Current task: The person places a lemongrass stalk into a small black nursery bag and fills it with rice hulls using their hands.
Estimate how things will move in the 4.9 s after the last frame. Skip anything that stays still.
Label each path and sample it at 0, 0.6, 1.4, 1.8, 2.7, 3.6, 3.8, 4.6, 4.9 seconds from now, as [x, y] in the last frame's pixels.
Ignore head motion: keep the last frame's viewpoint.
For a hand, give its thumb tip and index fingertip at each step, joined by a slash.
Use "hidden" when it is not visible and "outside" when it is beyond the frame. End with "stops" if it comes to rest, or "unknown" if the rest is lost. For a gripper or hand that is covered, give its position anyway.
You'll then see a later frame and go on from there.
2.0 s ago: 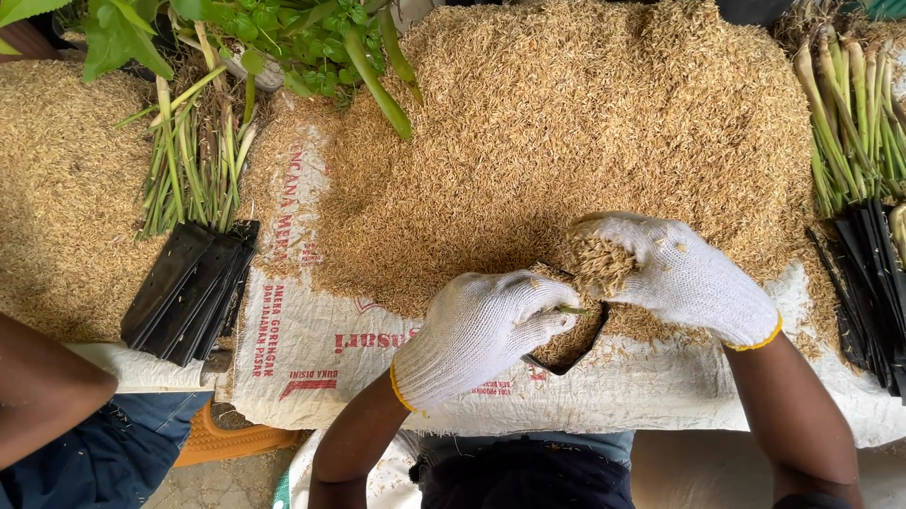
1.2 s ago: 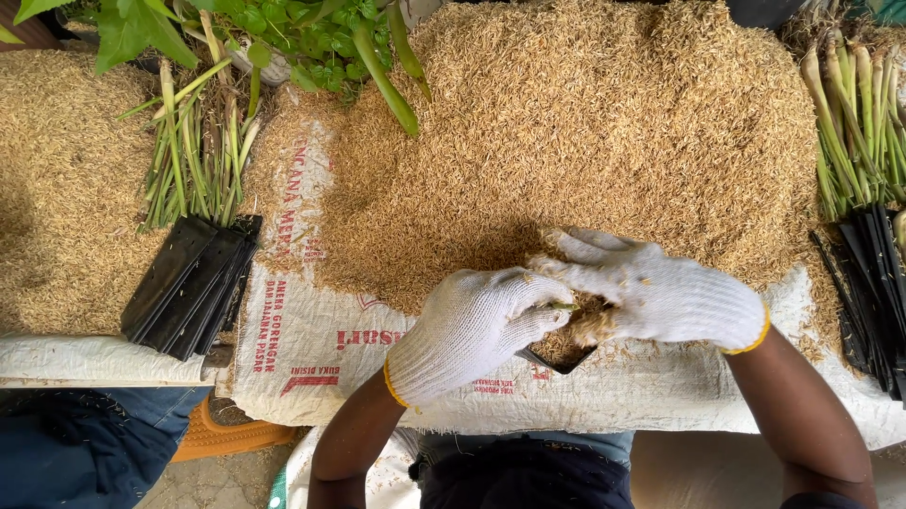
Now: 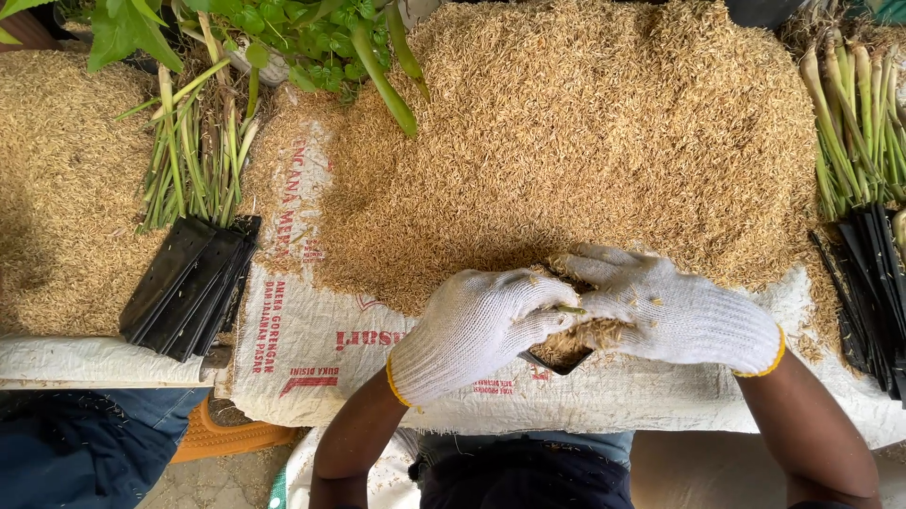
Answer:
small black nursery bag: [562, 336] [560, 342] [560, 335] [565, 338] [559, 326] [548, 323] [549, 320] [554, 319] [558, 313]
lemongrass stalk: [568, 308] [565, 310] [564, 305] [569, 310] [556, 299] [547, 293] [547, 283] [549, 278] [544, 295]
left hand: [569, 320]/[576, 302] [569, 325]/[572, 305] [567, 318]/[571, 301] [572, 322]/[572, 303] [541, 308]/[563, 283] [542, 300]/[519, 254] [541, 288]/[527, 255] [561, 276]/[523, 293] [530, 264]/[533, 241]
right hand: [583, 342]/[546, 317] [565, 350]/[525, 325] [590, 339]/[561, 301] [578, 318]/[542, 281] [566, 286]/[563, 237] [538, 297]/[537, 254] [550, 291]/[543, 268] [564, 282]/[553, 263] [601, 285]/[595, 252]

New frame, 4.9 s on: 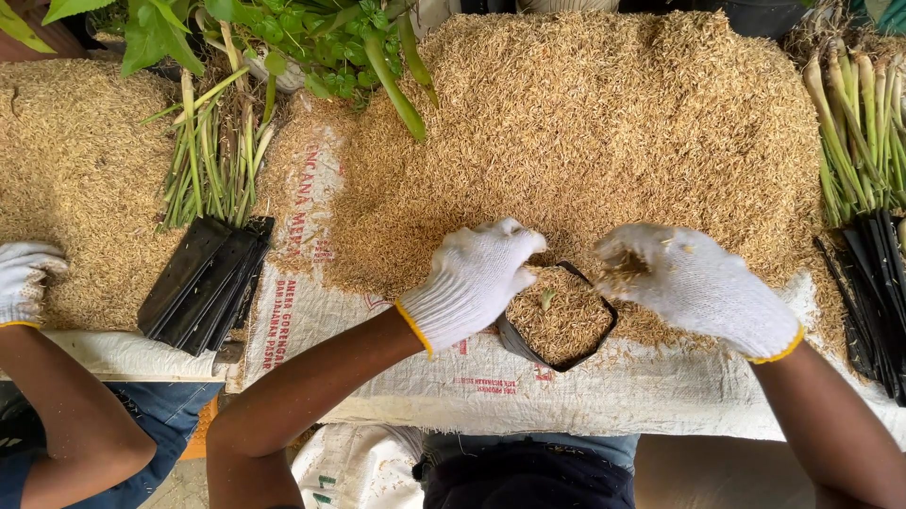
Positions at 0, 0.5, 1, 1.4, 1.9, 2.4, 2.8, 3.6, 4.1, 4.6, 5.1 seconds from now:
lemongrass stalk: [546, 300] [546, 300] [546, 300] [588, 328] [561, 305] [561, 305] [558, 307] [563, 309] [559, 313] [556, 301] [560, 310]
left hand: [533, 270]/[537, 248] [521, 309]/[534, 275] [532, 383]/[557, 300] [526, 364]/[552, 297] [540, 342]/[545, 321] [546, 325]/[542, 332] [539, 341]/[533, 342] [565, 358]/[554, 353] [564, 347]/[559, 357] [527, 329]/[540, 346] [539, 332]/[530, 318]
right hand: [604, 292]/[598, 259] [634, 282]/[611, 256] [613, 352]/[580, 314] [597, 364]/[583, 324] [593, 361]/[583, 336] [590, 329]/[587, 338] [583, 331]/[586, 339] [593, 340]/[584, 348] [584, 338]/[590, 341] [600, 333]/[590, 333] [608, 324]/[593, 327]

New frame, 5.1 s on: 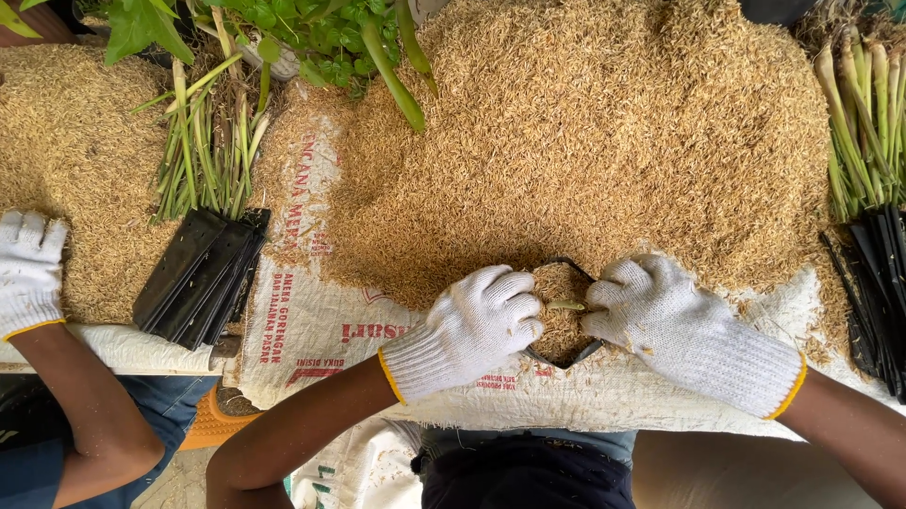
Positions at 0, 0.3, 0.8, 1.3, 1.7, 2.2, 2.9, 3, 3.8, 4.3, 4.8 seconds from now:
lemongrass stalk: [565, 305] [555, 299] [554, 307] [557, 307] [561, 307] [568, 307] [568, 307] [568, 307] [608, 309] [596, 303] [589, 302]
left hand: [543, 328]/[534, 314] [525, 303]/[522, 277] [550, 285]/[530, 253] [549, 285]/[524, 268] [545, 273]/[520, 278] [513, 285]/[502, 266] [529, 313]/[541, 316] [534, 315]/[546, 315] [549, 316]/[547, 320] [528, 306]/[547, 295] [535, 342]/[558, 324]
right hand: [613, 320]/[598, 323] [605, 296]/[605, 285] [549, 289]/[554, 252] [540, 285]/[539, 276] [560, 281]/[560, 276] [629, 268]/[631, 257] [643, 319]/[614, 289] [645, 344]/[598, 311] [622, 339]/[559, 315] [635, 351]/[573, 327] [577, 333]/[577, 310]

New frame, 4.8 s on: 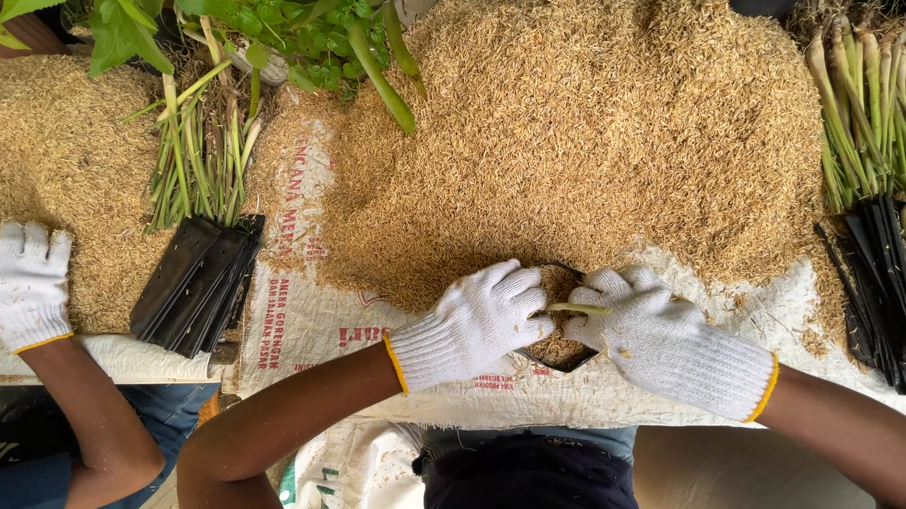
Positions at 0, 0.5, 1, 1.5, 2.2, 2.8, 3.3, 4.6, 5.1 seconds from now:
small black nursery bag: [561, 317] [555, 302] [552, 294] [555, 296] [557, 301] [567, 308] [556, 302] [556, 300] [564, 314]
left hand: [529, 345]/[551, 326] [554, 342]/[548, 344] [568, 352]/[549, 348] [546, 352]/[546, 350] [566, 374]/[553, 351] [573, 382]/[569, 326] [585, 408]/[571, 340] [601, 398]/[585, 352] [524, 315]/[506, 283]
right hand: [571, 334]/[571, 312] [603, 373]/[560, 345] [582, 335]/[580, 345] [590, 339]/[586, 344] [650, 321]/[575, 324] [618, 305]/[623, 262] [640, 325]/[606, 307] [633, 322]/[607, 316] [611, 308]/[612, 275]

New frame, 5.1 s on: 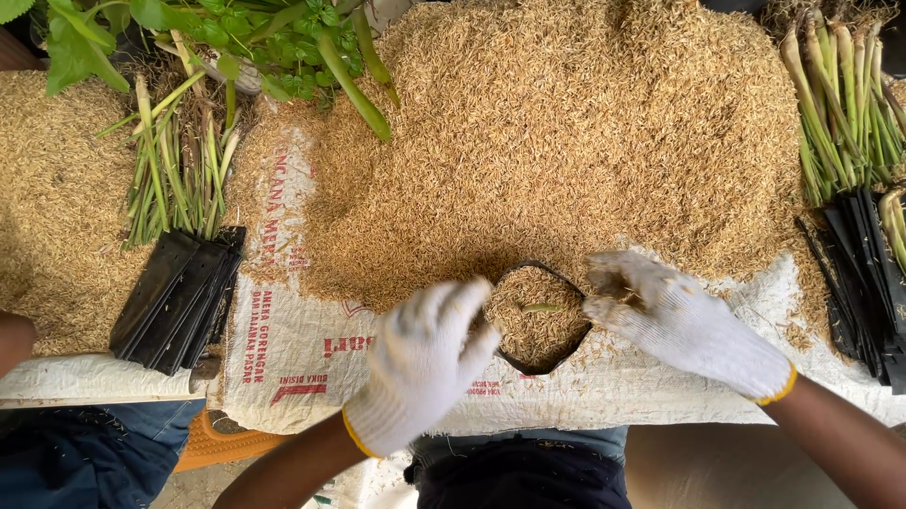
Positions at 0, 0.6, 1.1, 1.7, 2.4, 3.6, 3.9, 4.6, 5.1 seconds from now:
left hand: [498, 319]/[480, 288] [520, 308]/[498, 266] [522, 302]/[501, 264] [518, 299]/[500, 266] [521, 297]/[503, 270] [512, 345]/[511, 357] [508, 346]/[511, 351] [531, 355]/[529, 361] [533, 371]/[535, 288]
right hand: [585, 308]/[588, 274] [572, 316]/[568, 301] [565, 317]/[560, 296] [551, 312]/[557, 293] [566, 299]/[576, 268] [588, 328]/[576, 334] [617, 327]/[572, 333] [597, 339]/[564, 351] [628, 299]/[528, 279]

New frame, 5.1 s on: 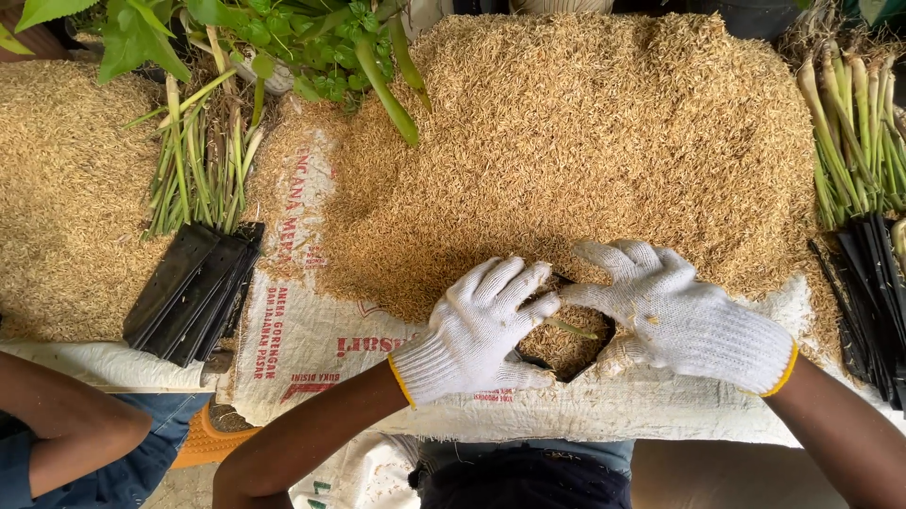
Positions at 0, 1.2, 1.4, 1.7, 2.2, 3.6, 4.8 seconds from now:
lemongrass stalk: [576, 331] [565, 333] [564, 330] [568, 334] [562, 322] [559, 320] [569, 309]
left hand: [551, 383]/[556, 301] [532, 311]/[515, 280] [532, 294]/[513, 264] [529, 295]/[519, 270] [528, 292]/[524, 264] [527, 334]/[526, 300] [537, 329]/[541, 311]
right hand: [647, 316]/[550, 292] [577, 296]/[556, 280] [533, 293]/[532, 256] [536, 303]/[541, 288] [531, 285]/[545, 279] [596, 292]/[583, 251] [568, 333]/[572, 256]

